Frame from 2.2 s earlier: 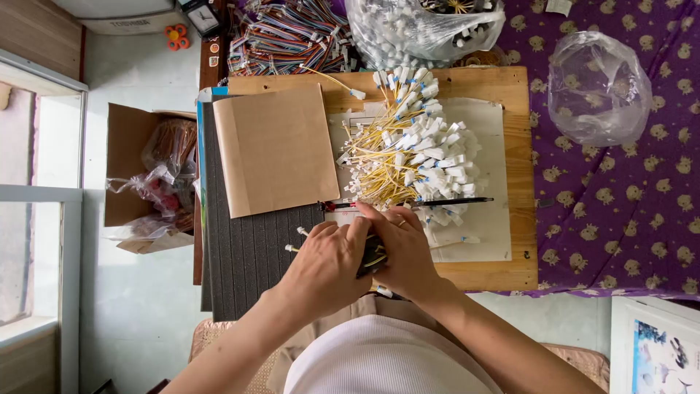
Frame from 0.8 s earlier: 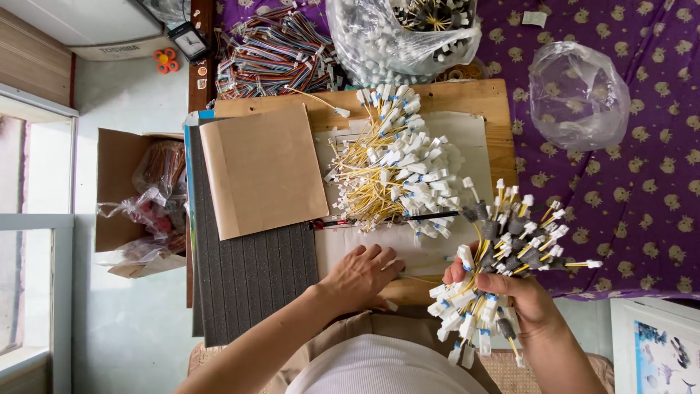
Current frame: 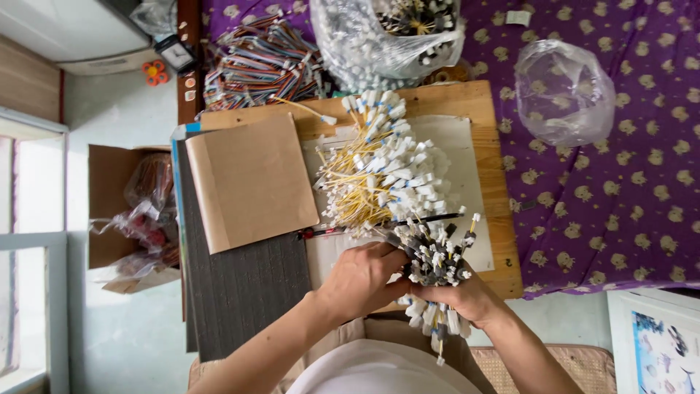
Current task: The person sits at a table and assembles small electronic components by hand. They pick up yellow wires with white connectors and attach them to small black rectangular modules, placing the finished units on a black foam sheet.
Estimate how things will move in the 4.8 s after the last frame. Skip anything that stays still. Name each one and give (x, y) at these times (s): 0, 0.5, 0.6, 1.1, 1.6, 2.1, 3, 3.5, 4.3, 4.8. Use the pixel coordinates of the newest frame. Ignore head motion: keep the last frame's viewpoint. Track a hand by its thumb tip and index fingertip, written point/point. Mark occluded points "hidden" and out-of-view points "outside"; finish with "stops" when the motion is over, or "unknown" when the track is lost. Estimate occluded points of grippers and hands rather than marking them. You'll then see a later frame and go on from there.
bundle of foam-wrapped yellow wires: (435, 276) (606, 218) (584, 205) (552, 185) (495, 212) stops
black foam sheet with brown paper backing: (253, 183) (253, 183) (253, 183) (253, 183) (272, 189) (115, 175) (245, 254) (243, 256) (217, 233) (217, 233)
wooden work board: (363, 202) (363, 202) (363, 202) (363, 202) (387, 243) (374, 217) (361, 209) (367, 217) (337, 214) (337, 214)
yellow wire with white connectors: (305, 108) (305, 108) (305, 108) (305, 108) (305, 108) (305, 108) (305, 108) (305, 108) (321, 96) (334, 97)
left hand: (409, 281)/(392, 269) (392, 281)/(391, 263) (383, 282)/(382, 265) (297, 270)/(294, 253) (220, 226)/(221, 223) (12, 251)/outside (282, 203)/(281, 192) (284, 212)/(282, 203) (251, 244)/(251, 231) (253, 239)/(256, 236)
right hand: (409, 289)/(401, 268) (567, 222)/(582, 232) (554, 207)/(567, 218) (556, 168)/(563, 170) (511, 228)/(517, 248) (477, 233)/(505, 211) (472, 216)/(500, 195) (470, 227)/(501, 205) (324, 106)/(329, 103) (336, 107)/(343, 109)

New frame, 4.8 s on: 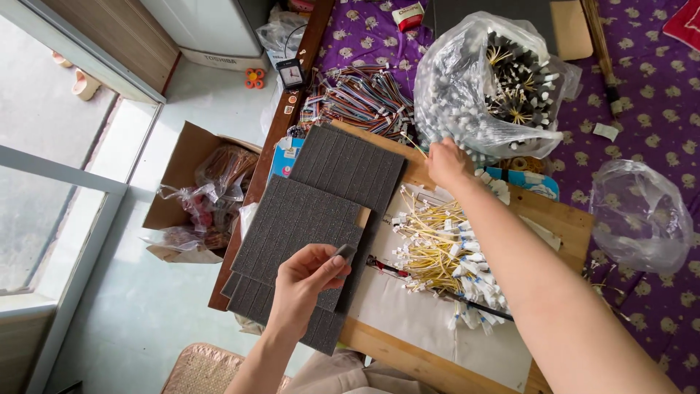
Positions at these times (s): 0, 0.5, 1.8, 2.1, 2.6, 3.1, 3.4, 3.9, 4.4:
yellow wire with white connectors: (423, 152) (429, 178) (398, 279) (399, 280) (397, 280) (396, 279) (401, 277) (392, 300) (394, 304)
small black foam piece: (346, 253) (318, 257) (389, 277) (389, 278) (388, 278) (387, 276) (390, 275) (382, 296) (383, 302)
left hand: (342, 260)/(342, 258) (315, 265)/(315, 261) (390, 282)/(389, 284) (387, 277)/(386, 282) (389, 281)/(385, 288) (389, 272)/(385, 282) (385, 273)/(379, 277) (385, 305)/(392, 285) (367, 291)/(379, 263)
right hand: (428, 162)/(434, 167) (438, 190)/(427, 185) (405, 283)/(394, 274) (404, 280)/(394, 271) (403, 280)/(394, 271) (403, 282)/(394, 271) (405, 281)/(400, 276) (397, 297)/(395, 304) (395, 311)/(392, 316)

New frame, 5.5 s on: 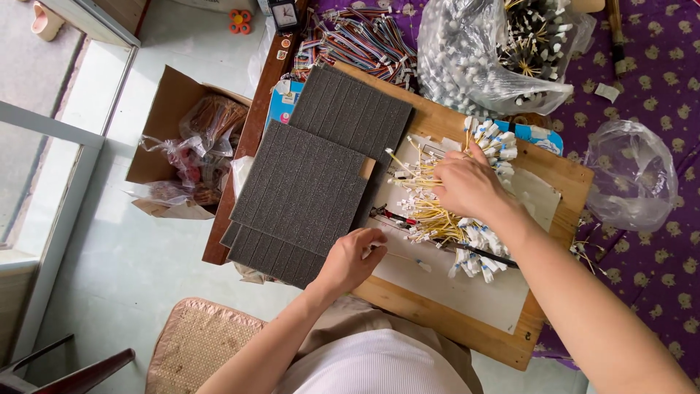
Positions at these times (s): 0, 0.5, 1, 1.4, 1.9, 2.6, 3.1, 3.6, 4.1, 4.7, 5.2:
yellow wire with white connectors: (396, 255) (426, 258) stops
handful of yellow wires: (454, 181) (477, 221) (469, 237) (501, 247) (443, 251) (425, 222) (435, 221) (436, 221) (440, 223) (459, 228) (458, 232)
small black foam piece: hidden hidden hidden hidden hidden hidden (364, 183) (396, 227) (401, 226) (405, 217) (399, 221)
left hand: (383, 251)/(385, 242) (371, 188)/(376, 158) (389, 228)/(394, 229) (372, 295)/(368, 290) (425, 285)/(422, 284) (359, 202)/(366, 183) (357, 204)/(353, 182) (391, 232)/(387, 231) (401, 219)/(394, 225) (378, 195)/(411, 217) (376, 204)/(393, 199)
right hand: (435, 192)/(438, 193) (468, 195)/(455, 208) (453, 224)/(437, 238) (491, 217)/(462, 207) (424, 233)/(411, 257) (408, 222)/(408, 222) (413, 225)/(408, 217) (413, 227)/(404, 215) (410, 225)/(403, 213) (421, 231)/(425, 228) (418, 235)/(415, 229)

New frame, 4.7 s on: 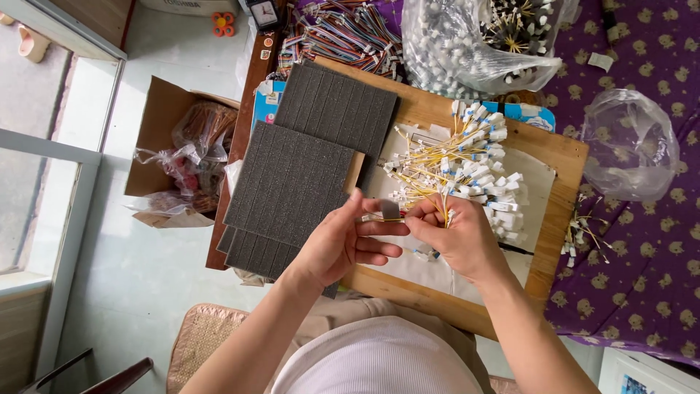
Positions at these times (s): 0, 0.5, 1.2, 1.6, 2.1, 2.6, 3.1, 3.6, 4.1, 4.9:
handful of yellow wires: (444, 217) (442, 221) (433, 223) (436, 224) (437, 224) (462, 228) (420, 214) (411, 219) stops
yellow wire with white connectors: (398, 220) (397, 222) (401, 227) (399, 229) (401, 227) (408, 243) (397, 239) (397, 239) (397, 239) hidden
small black foam piece: (389, 210) (384, 214) (389, 225) (386, 230) (391, 228) (379, 239) (382, 236) (382, 236) (382, 236) hidden
small black foam piece: hidden hidden hidden hidden hidden hidden hidden (346, 199) (366, 224) (388, 216)
left hand: (358, 190)/(395, 209) (360, 200)/(377, 192) (394, 238)/(388, 192) (381, 217)/(378, 195) (383, 219)/(375, 195) (379, 241)/(372, 227) (342, 216)/(344, 207) (344, 221)/(343, 206) (360, 224)/(353, 210) (386, 211)/(380, 217)
right hand: (407, 222)/(410, 219) (403, 227)/(399, 221) (403, 225)/(402, 226) (398, 228)/(398, 223) (404, 226)/(403, 229) (447, 193)/(430, 189) (402, 204)/(396, 220) (398, 218)/(392, 205) (400, 217)/(394, 213) (399, 219)/(389, 212)

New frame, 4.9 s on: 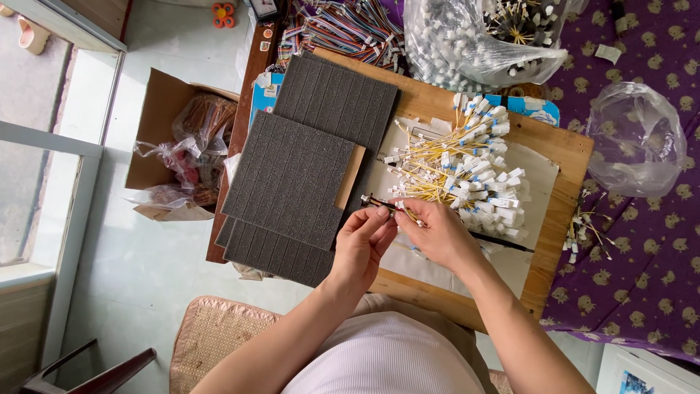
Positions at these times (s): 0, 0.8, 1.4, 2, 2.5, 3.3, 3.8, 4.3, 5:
handful of yellow wires: (413, 216) (435, 221) (435, 222) (426, 234) (453, 234) (394, 210) (407, 209) stops
yellow wire with white connectors: (395, 210) (397, 221) (399, 225) (394, 229) (400, 236) (392, 236) (392, 236) hidden hidden
small black foam piece: (387, 212) (388, 223) (388, 221) (379, 227) (382, 231) (379, 231) (379, 231) hidden hidden
small black foam piece: hidden hidden hidden hidden hidden (333, 210) (323, 223) (381, 216) (387, 220)
left hand: (385, 207)/(379, 213) (391, 232)/(387, 207) (380, 233)/(378, 182) (378, 230)/(371, 214) (382, 242)/(379, 230) (318, 234)/(338, 211) (334, 226)/(319, 222) (375, 218)/(375, 220) (381, 213)/(379, 230)
right hand: (397, 215)/(388, 208) (403, 225)/(402, 226) (400, 225)/(403, 233) (408, 237)/(396, 228) (415, 216)/(409, 204) (383, 212)/(378, 205) (399, 219)/(393, 207) (396, 210)/(388, 203) (399, 215)/(396, 207)

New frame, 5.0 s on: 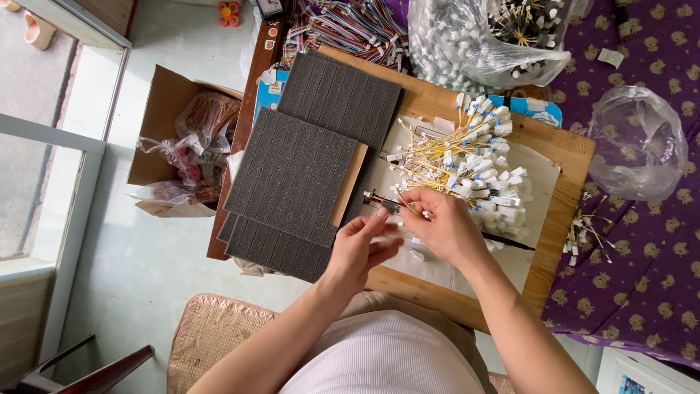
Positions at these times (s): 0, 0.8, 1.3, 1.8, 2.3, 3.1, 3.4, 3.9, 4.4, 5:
handful of yellow wires: (415, 209) (435, 228) (431, 220) (461, 221) (398, 213) (407, 208) (409, 209) stops
yellow wire with white connectors: (398, 210) (405, 217) (407, 226) (398, 234) (389, 232) (391, 231) (391, 231) hidden hidden hidden
small black foam piece: (392, 216) (393, 218) (396, 225) (382, 230) (379, 229) (380, 228) (380, 228) hidden hidden hidden
small black foam piece: hidden hidden hidden hidden hidden (318, 232) (345, 219) (390, 232) (386, 217) (385, 216)
left hand: (385, 209)/(382, 226) (378, 214)/(390, 192) (396, 238)/(394, 188) (391, 232)/(386, 223) (372, 239)/(373, 215) (335, 274)/(307, 271) (354, 228)/(343, 226) (398, 233)/(391, 212) (385, 223)/(382, 226) (389, 207)/(386, 218)
right hand: (403, 211)/(400, 203) (407, 227)/(409, 228) (404, 226)/(409, 231) (445, 189)/(428, 187) (383, 205)/(376, 200) (398, 213)/(393, 201) (401, 218)/(394, 209) (398, 210)/(390, 199) (403, 220)/(392, 207) (403, 216)/(391, 202)

